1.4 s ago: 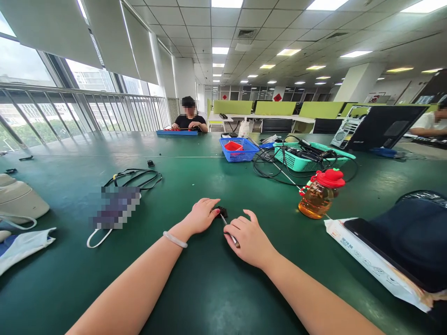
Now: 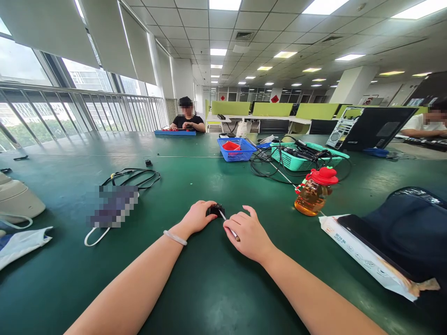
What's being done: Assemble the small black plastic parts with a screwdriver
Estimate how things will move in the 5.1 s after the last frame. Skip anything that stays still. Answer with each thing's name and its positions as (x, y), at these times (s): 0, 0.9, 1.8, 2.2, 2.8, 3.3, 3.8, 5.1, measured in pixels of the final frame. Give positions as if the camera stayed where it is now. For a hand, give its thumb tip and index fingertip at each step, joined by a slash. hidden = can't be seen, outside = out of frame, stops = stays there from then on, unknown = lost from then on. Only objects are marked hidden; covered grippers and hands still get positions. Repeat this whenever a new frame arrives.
small silver screwdriver: (230, 227) (229, 229) (232, 225) (231, 228) (229, 226) (240, 213) (238, 218) (232, 225)
left hand: (215, 215)/(218, 205) (215, 214)/(219, 207) (215, 215)/(219, 205) (215, 215)/(219, 206) (215, 215)/(218, 205) (217, 217)/(219, 204) (220, 222)/(223, 209) (222, 223)/(224, 209)
right hand: (228, 226)/(227, 230) (227, 229)/(226, 233) (229, 224)/(228, 229) (228, 227)/(227, 231) (227, 226)/(225, 228) (235, 215)/(235, 214) (235, 217)/(232, 221) (227, 226)/(224, 228)

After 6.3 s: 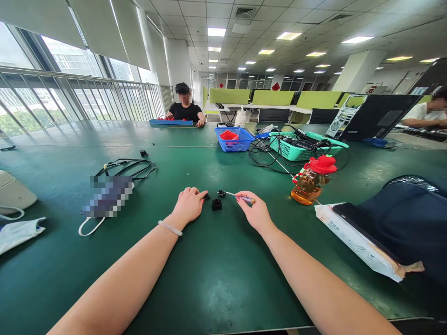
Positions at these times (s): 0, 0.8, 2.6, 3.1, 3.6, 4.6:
black plastic block housing: (217, 204) (209, 203) (74, 262) (74, 264) (80, 259) (92, 250)
small black plastic cap with metal contacts: (221, 194) (217, 202) (87, 260) (89, 257) hidden hidden
black rectangular plastic frame: (207, 196) hidden (59, 281) (58, 279) hidden hidden
left hand: (203, 198)/(208, 192) (214, 208)/(216, 191) (60, 260)/(76, 247) (78, 262)/(79, 245) (81, 265)/(95, 242) (92, 254)/(102, 236)

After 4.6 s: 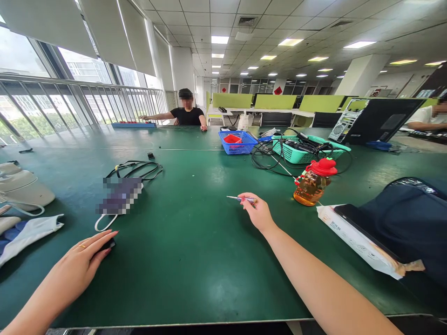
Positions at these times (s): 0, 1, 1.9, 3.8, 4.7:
black plastic block housing: (107, 244) (101, 243) (102, 243) (225, 206) (224, 204)
left hand: (108, 247)/(116, 231) (106, 241)/(110, 226) (109, 237)/(104, 228) (227, 208)/(230, 202) (227, 210)/(229, 197)

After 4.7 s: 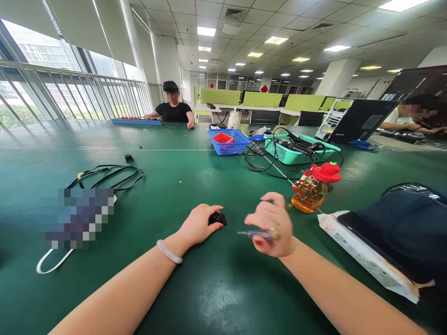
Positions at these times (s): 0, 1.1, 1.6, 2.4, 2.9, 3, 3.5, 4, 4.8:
small silver screwdriver: hidden (235, 247) (232, 246) (233, 243) (234, 239) (233, 239) (248, 218) (246, 211) (258, 212)
small black plastic cap with metal contacts: hidden hidden hidden (220, 215) (220, 215) (219, 215) hidden hidden (232, 242)
left hand: (221, 226)/(223, 209) (219, 222)/(218, 213) (219, 222)/(217, 214) (219, 222)/(217, 213) (220, 221)/(218, 213) (220, 222)/(218, 213) (223, 227)/(223, 218) (226, 233)/(224, 222) (223, 226)/(223, 217)

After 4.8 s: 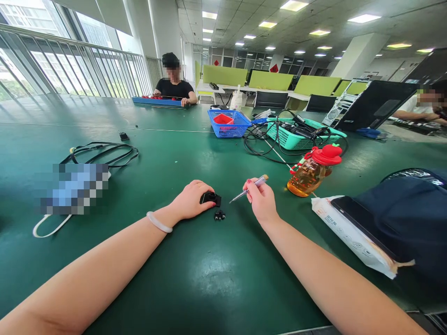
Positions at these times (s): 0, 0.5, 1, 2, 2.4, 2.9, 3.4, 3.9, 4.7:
small silver screwdriver: (249, 190) (232, 198) (240, 188) (229, 207) (225, 207) (232, 196) stops
right hand: (245, 179)/(244, 190) (225, 200)/(222, 205) (236, 184)/(233, 190) (222, 208)/(219, 212) (218, 206)/(216, 212) (228, 193)/(224, 199) (229, 191)/(224, 197) (227, 194)/(223, 199) (227, 195)/(223, 200)

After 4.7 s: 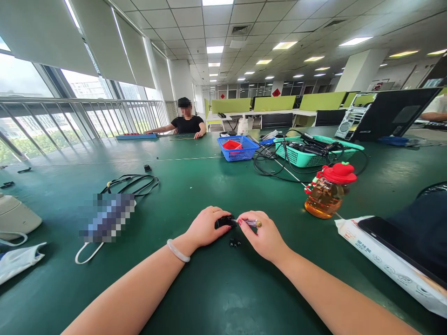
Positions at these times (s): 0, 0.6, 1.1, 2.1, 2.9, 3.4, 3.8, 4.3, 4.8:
small silver screwdriver: (246, 221) (246, 222) (260, 216) (251, 221) (260, 217) (261, 217) (260, 218) stops
black plastic block housing: (226, 221) (227, 220) (226, 221) (226, 227) (231, 234) (222, 243) (127, 266) (96, 266) (57, 267)
small black plastic cap with metal contacts: (235, 243) (235, 243) (235, 243) (234, 236) hidden hidden hidden (88, 278) (88, 278)
black rectangular plastic frame: (218, 224) (217, 218) (217, 213) hidden hidden hidden hidden (38, 325) (38, 325)
left hand: (230, 227)/(232, 215) (226, 219)/(231, 210) (212, 213)/(219, 208) (231, 232)/(237, 220) (241, 243)/(241, 231) (227, 249)/(230, 242) (125, 273)/(137, 260) unknown
right hand: (241, 220)/(238, 225) (241, 221)/(237, 224) (255, 208)/(253, 220) (249, 208)/(249, 222) (258, 201)/(259, 215) (260, 200)/(259, 214) (258, 201)/(257, 215) (255, 203)/(255, 217) (253, 204)/(255, 217)

